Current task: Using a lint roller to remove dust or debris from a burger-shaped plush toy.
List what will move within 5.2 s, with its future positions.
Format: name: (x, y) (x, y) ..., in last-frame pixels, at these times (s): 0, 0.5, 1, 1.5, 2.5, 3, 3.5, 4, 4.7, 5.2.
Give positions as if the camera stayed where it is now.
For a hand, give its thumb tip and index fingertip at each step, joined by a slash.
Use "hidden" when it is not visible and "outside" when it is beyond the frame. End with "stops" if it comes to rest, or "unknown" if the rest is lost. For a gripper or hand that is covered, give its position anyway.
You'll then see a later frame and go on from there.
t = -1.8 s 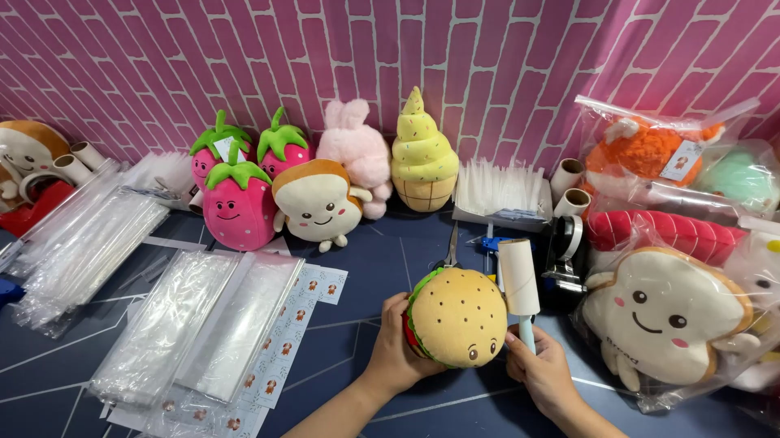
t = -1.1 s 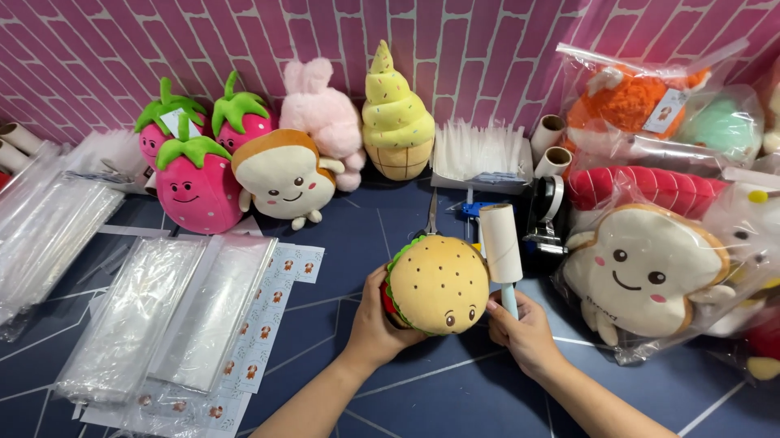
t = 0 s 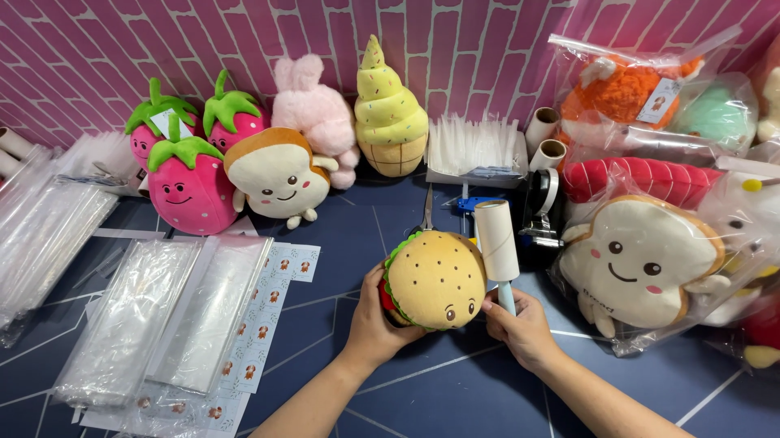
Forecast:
burger plush toy: (434, 281) (434, 280) (428, 275) (438, 285) (436, 282) (432, 275) (422, 274) (420, 276) (423, 270) (409, 269)
lint roller with light blue handle: (497, 253) (501, 251) (502, 252) (508, 253) (517, 239) (447, 331) (455, 320) (478, 280) (452, 322) (463, 257)
left hand: (434, 330)/(389, 263) (431, 329)/(388, 263) (427, 324)/(382, 260) (428, 331)/(396, 274) (425, 328)/(386, 254) (423, 325)/(383, 251) (426, 329)/(369, 249) (429, 326)/(374, 248) (425, 324)/(373, 251) (422, 316)/(361, 249)
right hand: (484, 301)/(489, 308) (488, 300)/(493, 309) (486, 302)/(488, 305) (490, 303)/(496, 310) (525, 271)/(520, 295) (479, 348)/(487, 345) (477, 346)/(471, 341) (494, 312)/(497, 324) (480, 350)/(490, 355) (495, 303)/(494, 284)

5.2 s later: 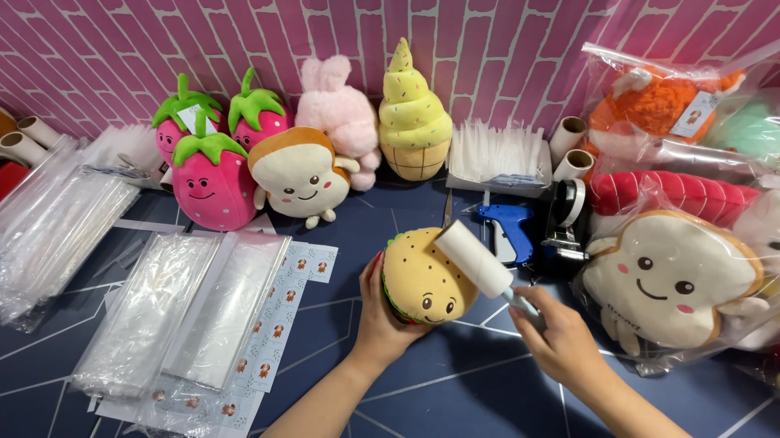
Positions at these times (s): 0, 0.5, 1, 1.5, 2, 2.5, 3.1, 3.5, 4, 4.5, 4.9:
burger plush toy: (429, 276) (438, 283) (441, 277) (439, 279) (429, 278) (431, 271) (426, 269) (421, 266) (419, 263) (419, 266) (424, 267)
lint roller with light blue handle: (483, 266) (483, 252) (446, 331) (445, 311) (475, 272) (498, 249) (489, 255) (468, 298) (447, 308) (478, 275) (469, 307)
left hand: (440, 324)/(382, 253) (442, 329)/(394, 259) (431, 317)/(391, 258) (442, 330)/(387, 257) (436, 323)/(380, 250) (441, 319)/(383, 247) (439, 316)/(385, 250) (439, 309)/(387, 252) (427, 301)/(394, 257) (429, 304)/(391, 257) (430, 309)/(390, 258)
right hand: (514, 315)/(514, 296) (521, 302)/(520, 277) (501, 357)/(482, 335) (493, 347)/(480, 323) (514, 320)/(510, 296) (535, 298)/(531, 277) (518, 305)/(517, 287) (502, 341)/(501, 320) (483, 348)/(478, 327) (500, 326)/(503, 302) (503, 339)/(503, 322)

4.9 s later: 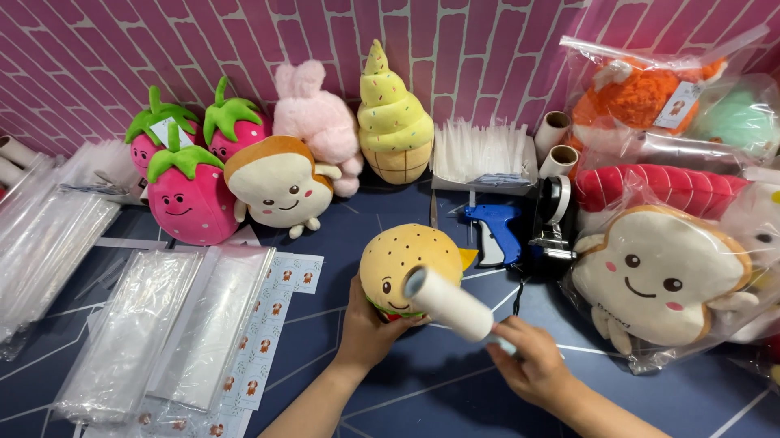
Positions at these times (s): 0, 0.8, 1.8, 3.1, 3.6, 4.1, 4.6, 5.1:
burger plush toy: (411, 271) (413, 272) (413, 268) (408, 292) (404, 289) (403, 284) (397, 285) (398, 277)
lint roller with light blue handle: (458, 310) (466, 317) (438, 319) (461, 288) (478, 270) (435, 352) (461, 293) (489, 295)
left hand: (419, 315)/(376, 264) (423, 323)/(380, 263) (407, 298)/(387, 264) (413, 334)/(384, 255) (405, 319)/(383, 264) (401, 323)/(381, 270) (400, 321)/(382, 270) (396, 315)/(376, 267)
right hand: (494, 342)/(493, 324) (500, 349)/(502, 332) (476, 350)/(470, 330) (491, 335)/(490, 314) (503, 320)/(504, 300) (477, 376)/(469, 357) (489, 344)/(489, 324) (510, 343)/(520, 317)

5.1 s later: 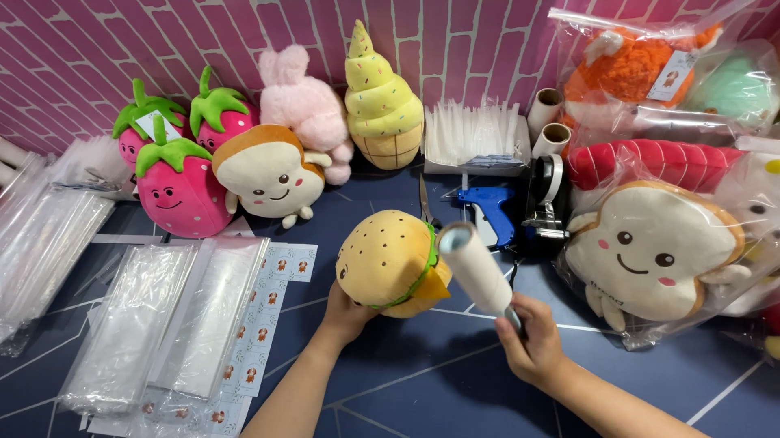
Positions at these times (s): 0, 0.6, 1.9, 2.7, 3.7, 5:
burger plush toy: (391, 263) (395, 255) (417, 238) (437, 247) (421, 258) (426, 258)
lint roller with light blue handle: (481, 277) (440, 296) (463, 271) (495, 223) (488, 245) (529, 237)
left hand: (390, 301)/(370, 254) (405, 298)/(366, 250) (402, 287)/(383, 266) (413, 304)/(392, 261) (380, 281)/(374, 254) (420, 301)/(385, 245)
right hand: (503, 324)/(513, 298) (476, 339)/(472, 316) (480, 304)/(484, 293) (509, 272)/(515, 252) (513, 292)/(511, 276) (547, 277)/(547, 292)

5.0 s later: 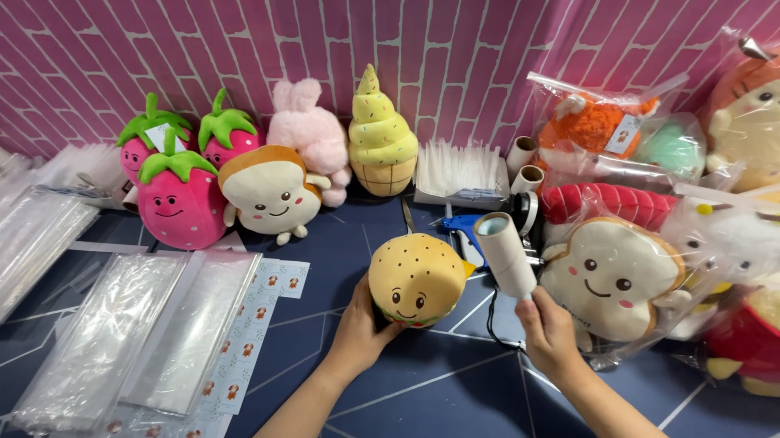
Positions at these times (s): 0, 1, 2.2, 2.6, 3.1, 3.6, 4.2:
burger plush toy: (417, 280) (418, 302) (417, 295) stops
lint roller with light blue handle: (509, 265) (467, 320) (477, 278) (476, 284) (479, 285) (476, 299) (477, 291)
left hand: (409, 321)/(378, 266) (413, 358)/(370, 269) (415, 336)/(387, 269) (420, 338)/(390, 276) (421, 337)/(387, 275) (422, 337)/(385, 272) (419, 337)/(380, 272)
right hand: (526, 302)/(525, 317) (489, 341)/(472, 322) (495, 318)/(494, 302) (493, 322)/(491, 303) (491, 324)/(492, 304) (494, 331)/(496, 316) (494, 322)/(494, 323)

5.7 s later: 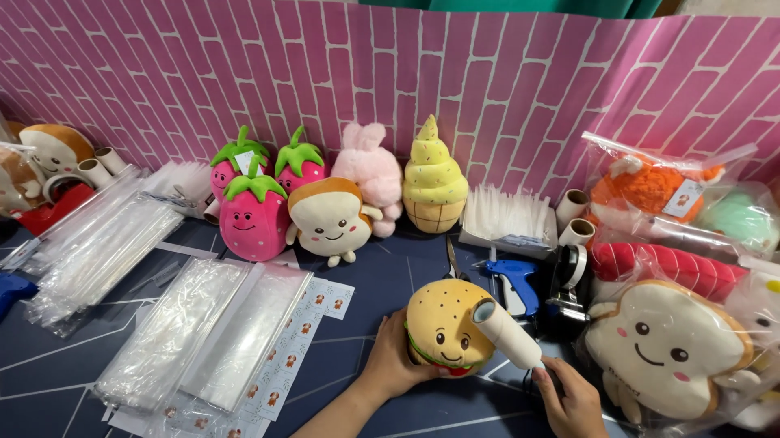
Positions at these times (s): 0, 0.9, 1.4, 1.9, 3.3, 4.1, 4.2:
lint roller with light blue handle: (513, 343) (506, 346) (554, 334) (505, 347) (514, 331) (486, 364) (515, 334)
left hand: (447, 370)/(419, 306) (441, 366)/(414, 298) (428, 352)/(406, 304) (420, 350)/(411, 304) (442, 373)/(413, 304) stops
right hand: (538, 373)/(533, 361) (530, 380)/(523, 381) (569, 374)/(556, 378) (526, 387)/(520, 381) (533, 368)/(526, 359) (519, 394)/(516, 381) (540, 373)/(536, 365)

